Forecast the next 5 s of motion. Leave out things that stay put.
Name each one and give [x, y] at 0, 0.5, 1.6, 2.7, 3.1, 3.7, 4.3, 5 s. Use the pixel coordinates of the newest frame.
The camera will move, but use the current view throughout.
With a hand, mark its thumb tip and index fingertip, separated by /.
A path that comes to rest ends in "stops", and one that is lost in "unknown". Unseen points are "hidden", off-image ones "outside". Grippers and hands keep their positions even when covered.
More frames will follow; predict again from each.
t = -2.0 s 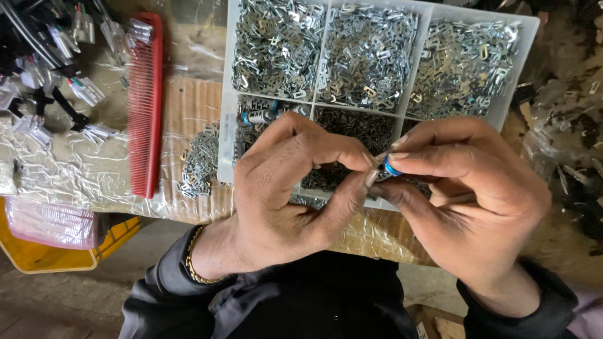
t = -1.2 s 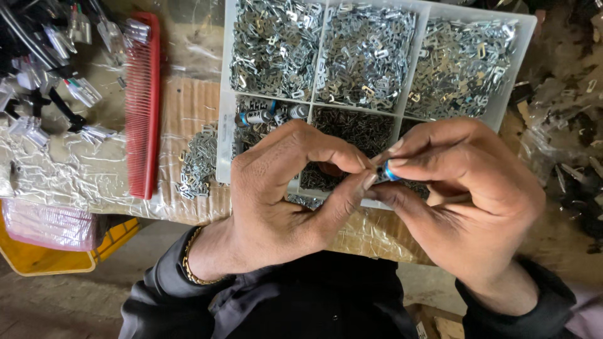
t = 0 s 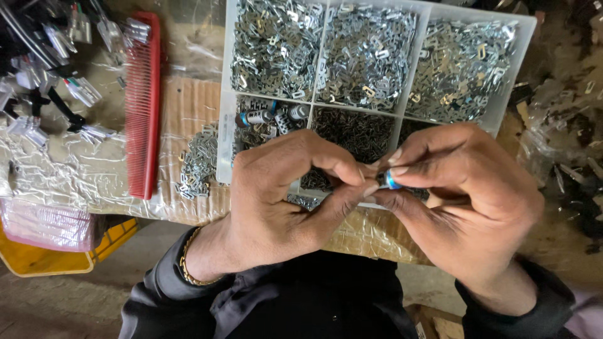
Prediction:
grey lock cylinder with blue ring: [386, 179] [392, 166] [418, 273] [513, 289] [384, 293] [363, 282] [361, 307] [366, 287]
left hand: [360, 187]/[350, 175] [351, 167]/[342, 152] outside [321, 259]/[345, 254] [271, 254]/[281, 240] [294, 255]/[292, 253] [366, 314]/[366, 289] [337, 283]/[339, 284]
right hand: [382, 188]/[405, 174] [390, 182]/[412, 149] [405, 286]/[431, 274] [498, 308]/[552, 291] [378, 309]/[398, 279] [355, 296]/[374, 262] [372, 323]/[374, 301] [361, 304]/[377, 271]

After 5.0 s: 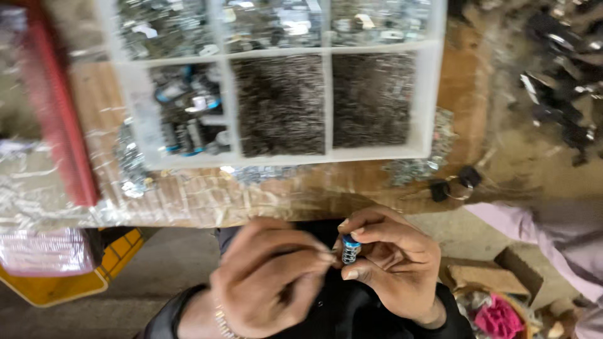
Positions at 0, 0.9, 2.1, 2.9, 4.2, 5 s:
grey lock cylinder with blue ring: [350, 250] [338, 251] [356, 244] [278, 254] [355, 252] [408, 261]
left hand: [315, 252]/[313, 252] [217, 229]/[211, 219] [276, 231]/[273, 230] [246, 290]/[243, 272] [337, 266]/[340, 265] [333, 242]/[347, 220]
right hand: [348, 267]/[358, 231] [337, 264]/[341, 231] [356, 261]/[364, 225] [282, 276]/[284, 255] [360, 265]/[361, 236] [404, 274]/[415, 246]

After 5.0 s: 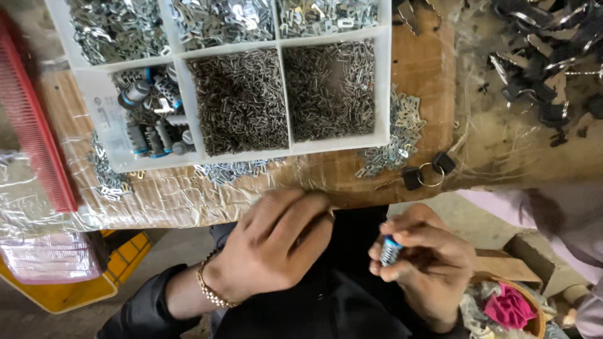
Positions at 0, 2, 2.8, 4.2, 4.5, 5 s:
grey lock cylinder with blue ring: hidden hidden [320, 40] [295, 97] [291, 98] [297, 84]
left hand: [315, 235]/[326, 213] outside [250, 119]/[232, 101] [252, 114]/[233, 89] [252, 105]/[229, 85] [268, 107]/[251, 92]
right hand: [386, 263]/[396, 235] [245, 270]/[251, 213] [330, 14]/outside [303, 105]/[306, 65] [298, 102]/[300, 62] [301, 97]/[305, 49]

